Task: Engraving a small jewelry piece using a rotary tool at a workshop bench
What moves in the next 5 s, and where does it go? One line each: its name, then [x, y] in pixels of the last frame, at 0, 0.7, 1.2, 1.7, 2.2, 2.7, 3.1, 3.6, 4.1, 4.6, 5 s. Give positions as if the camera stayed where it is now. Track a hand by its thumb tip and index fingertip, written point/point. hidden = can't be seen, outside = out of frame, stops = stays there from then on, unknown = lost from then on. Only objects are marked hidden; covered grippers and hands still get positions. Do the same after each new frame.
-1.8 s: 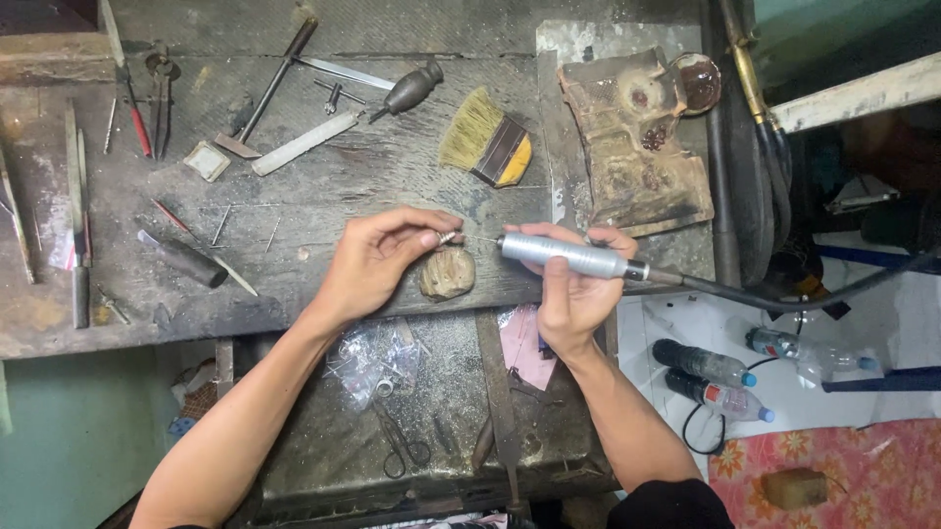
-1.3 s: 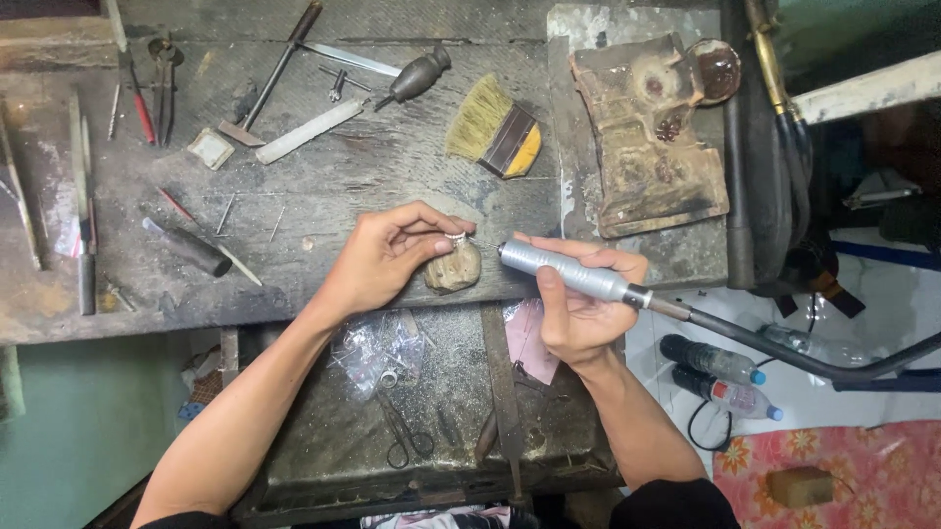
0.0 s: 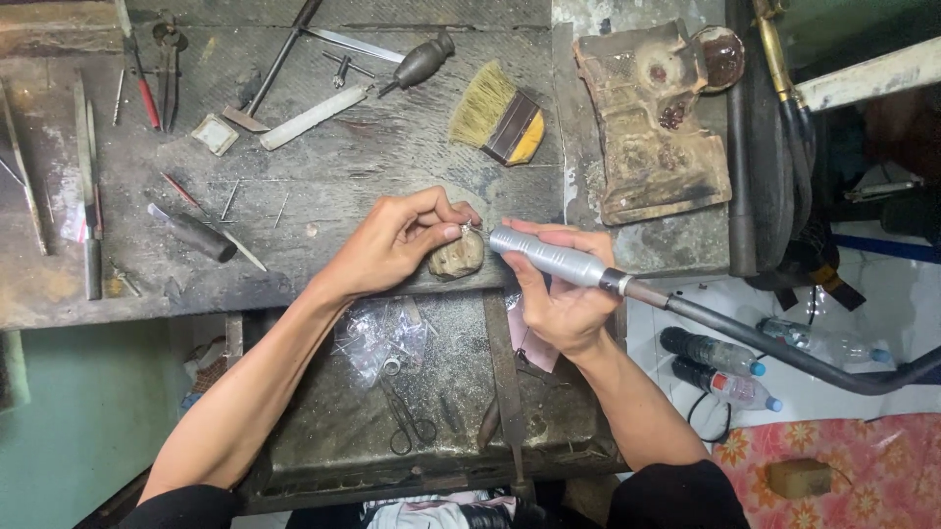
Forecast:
silver rotary tool handpiece: [550, 257] [549, 264] [582, 262] [587, 233] [580, 240] [559, 259] [566, 272] [559, 267] [547, 260] [549, 256] [549, 252]
right hand: [502, 255]/[540, 240] [498, 256]/[536, 246] [537, 255]/[583, 249] [561, 223]/[616, 209] [550, 233]/[600, 219] [514, 254]/[568, 248] [522, 266]/[570, 261] [511, 260]/[566, 256] [501, 259]/[531, 242] [497, 255]/[528, 242] [499, 250]/[528, 235]

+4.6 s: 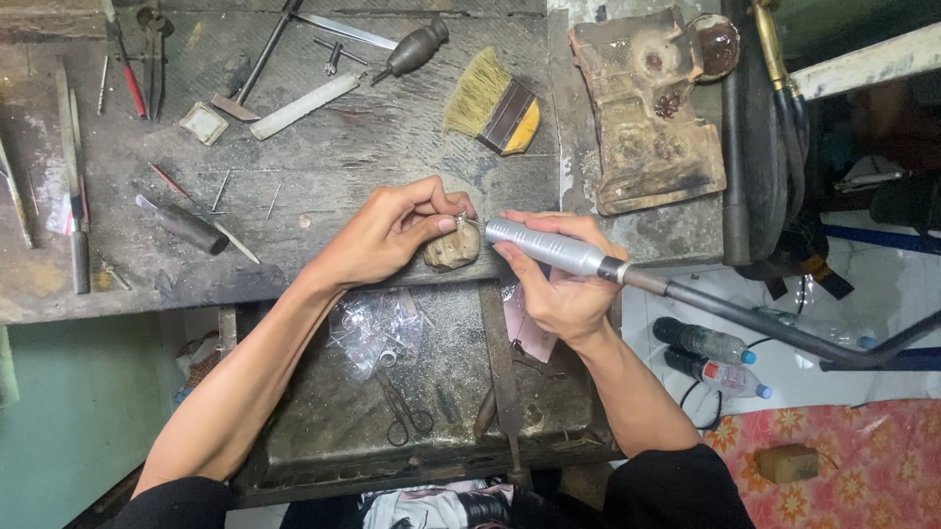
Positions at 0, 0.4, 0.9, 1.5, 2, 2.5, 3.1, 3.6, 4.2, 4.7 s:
silver rotary tool handpiece: [545, 244] [545, 240] [545, 241] [545, 243] [605, 216] [597, 210] [596, 207] [594, 205] [658, 129] [652, 118]
small silver ring: [462, 219] [462, 217] [463, 217] [462, 219] [460, 218] [455, 208] [441, 200] [449, 208] [450, 210] [436, 205]
left hand: [452, 221]/[453, 225] [454, 222]/[455, 225] [455, 223]/[454, 222] [456, 223]/[457, 222] [448, 222]/[462, 213] [440, 209]/[459, 196] [426, 189]/[440, 176] [437, 203]/[445, 190] [444, 218]/[441, 174] [427, 200]/[427, 177]
right hand: [493, 244]/[524, 230] [496, 238]/[524, 224] [488, 243]/[521, 229] [487, 242]/[520, 231] [566, 206]/[631, 189] [566, 199]/[626, 187] [564, 199]/[623, 188] [565, 198]/[621, 182] [717, 124]/[687, 122] [533, 168]/[580, 101]

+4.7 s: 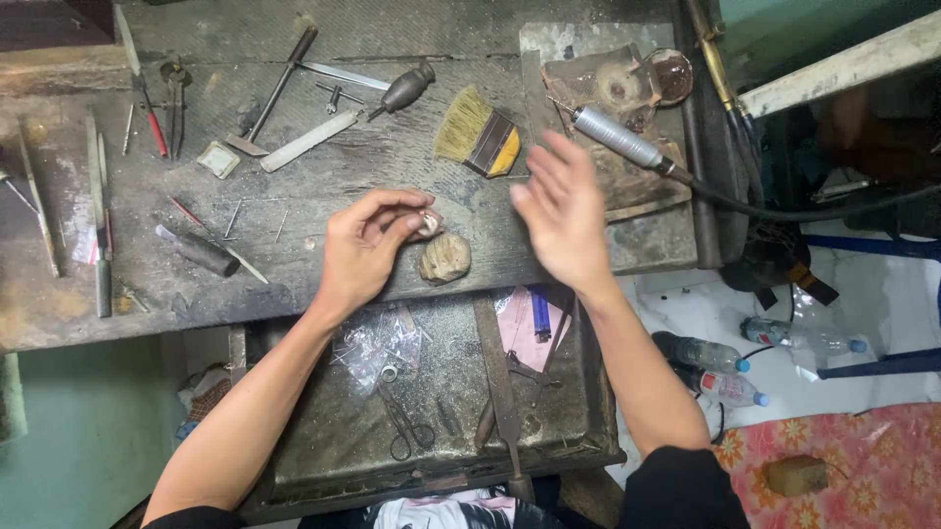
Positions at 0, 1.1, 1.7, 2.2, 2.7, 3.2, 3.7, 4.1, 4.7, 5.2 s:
small silver ring: [428, 223] [392, 207] [392, 206] [394, 204] [398, 282] [410, 349] [413, 349] stops
wide yellow-handled brush: [478, 134] [505, 231] [481, 307] [545, 249] [458, 238] [365, 227] [369, 289] [493, 180] [484, 171] [484, 171]
left hand: [420, 218]/[419, 199] [412, 221]/[390, 184] [407, 217]/[393, 182] [407, 215]/[391, 183] [418, 295]/[402, 264] [415, 351]/[429, 337] [416, 359]/[421, 352] [418, 360]/[430, 337] stops
right hand: [513, 186]/[550, 127] [530, 242]/[472, 242] [522, 323]/[481, 313] [572, 271]/[542, 245] [458, 207]/[457, 151] [386, 250]/[340, 211] [380, 308]/[327, 295] [513, 203]/[536, 154] [549, 426]/[531, 384] [514, 396]/[517, 354]

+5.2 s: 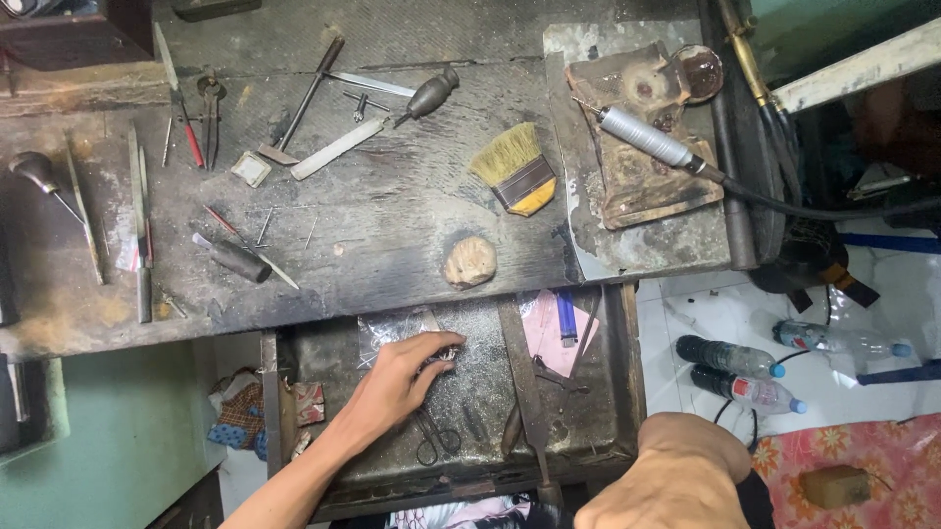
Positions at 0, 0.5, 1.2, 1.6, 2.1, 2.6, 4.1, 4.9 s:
small silver ring: [448, 353] [454, 356] [466, 214] [449, 280] [432, 339] hidden [457, 211] [469, 219]
wide yellow-handled brush: [515, 170] [515, 170] [513, 173] [546, 236] [511, 309] [465, 335] [467, 118] [467, 118]
left hand: [452, 367]/[463, 341] [458, 369]/[470, 345] [468, 230]/[458, 184] [458, 300]/[451, 253] [440, 353]/[443, 314] [400, 329]/[420, 328] [465, 228]/[460, 212] [471, 232]/[458, 217]
right hand: [550, 399]/[552, 357] [547, 303]/[559, 272] [502, 216]/[532, 148] [585, 229]/[567, 256] [523, 329]/[532, 297] [489, 349]/[476, 323] [503, 175]/[525, 132] [479, 237]/[482, 214]

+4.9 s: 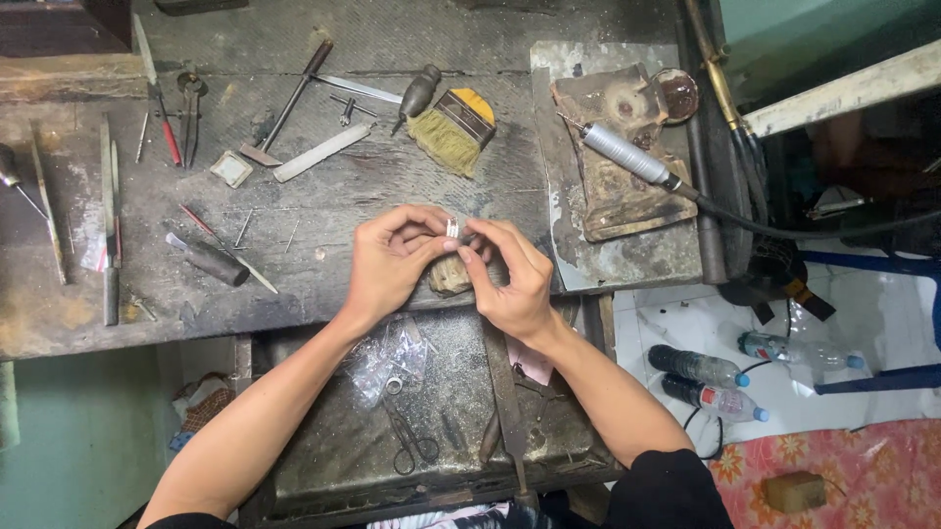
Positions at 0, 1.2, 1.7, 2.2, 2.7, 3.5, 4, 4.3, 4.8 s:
silver rotary tool handpiece: [626, 154] [626, 154] [624, 152] [633, 159] [588, 241] [550, 267] [531, 261] stops
left hand: [456, 242]/[444, 226] [462, 247]/[451, 211] [458, 245]/[451, 208] [461, 253]/[465, 226] [460, 255]/[468, 236] [461, 250]/[464, 242] stops

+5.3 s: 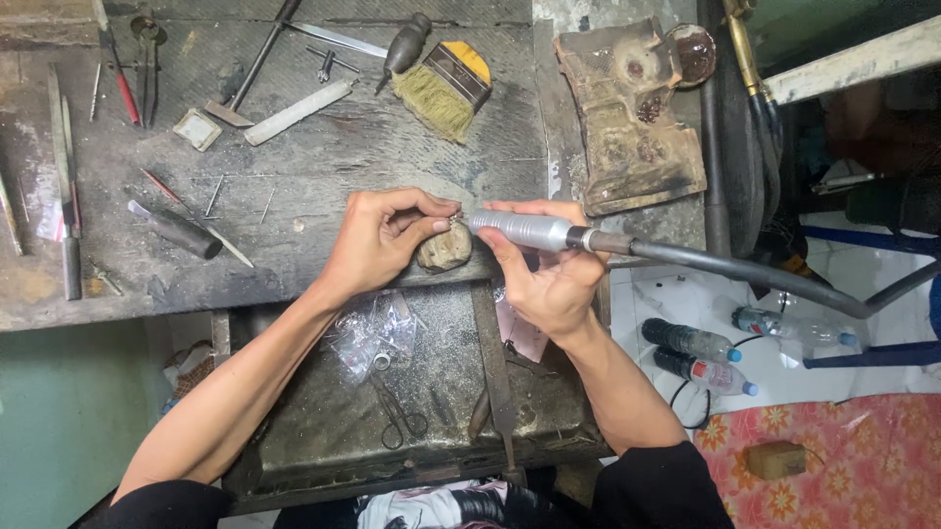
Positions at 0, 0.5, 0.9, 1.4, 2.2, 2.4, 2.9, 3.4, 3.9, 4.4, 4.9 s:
silver rotary tool handpiece: [523, 229] [578, 228] [577, 209] [569, 206] [565, 207] [564, 206] [564, 206] [563, 206] [563, 206] [565, 221] [548, 239]
left hand: [450, 224]/[452, 217] [440, 222]/[452, 209] [439, 224]/[454, 208] [444, 231]/[451, 211] [453, 245]/[453, 212] [452, 246]/[453, 211] [453, 245]/[452, 211] [453, 246]/[453, 210] [449, 230]/[452, 210] [440, 223]/[452, 209] [443, 224]/[450, 214]
right hand: [479, 229]/[514, 210] [558, 219]/[584, 209] [574, 206]/[601, 198] [570, 201]/[596, 192] [567, 202]/[593, 192] [566, 202]/[592, 192] [565, 202]/[591, 191] [565, 200]/[591, 191] [563, 200]/[589, 190] [551, 215]/[584, 200] [532, 237]/[567, 230]

